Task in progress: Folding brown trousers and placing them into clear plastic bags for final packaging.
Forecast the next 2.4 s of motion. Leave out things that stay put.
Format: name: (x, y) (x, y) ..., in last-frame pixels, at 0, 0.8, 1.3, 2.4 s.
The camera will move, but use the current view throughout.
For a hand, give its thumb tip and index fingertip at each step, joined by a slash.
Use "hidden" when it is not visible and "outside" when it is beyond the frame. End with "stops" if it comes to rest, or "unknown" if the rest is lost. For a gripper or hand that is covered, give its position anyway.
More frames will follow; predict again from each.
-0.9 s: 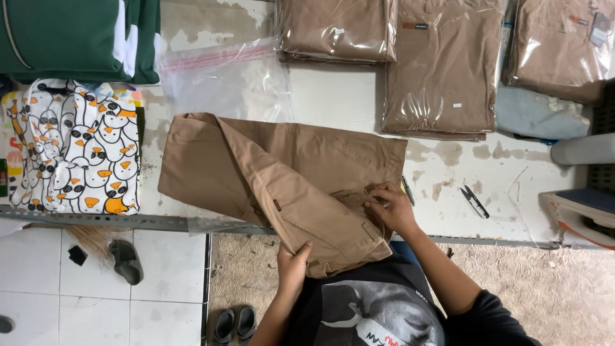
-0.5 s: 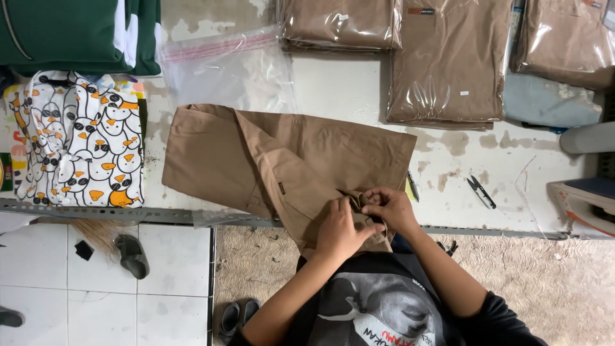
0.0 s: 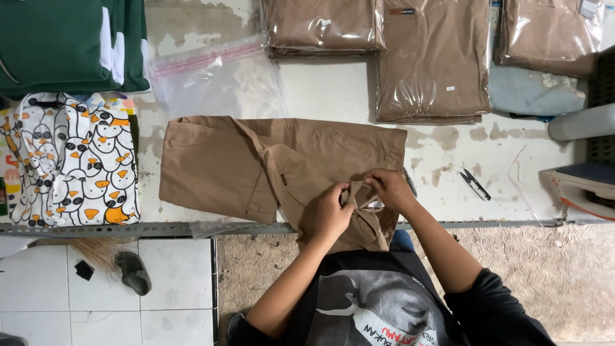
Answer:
left hand: (352, 204)/(348, 186) (332, 210)/(336, 189) (361, 226)/(339, 189) (336, 202)/(333, 184)
right hand: (363, 181)/(363, 182) (363, 201)/(363, 201) (346, 210)/(343, 205) (363, 214)/(377, 183)

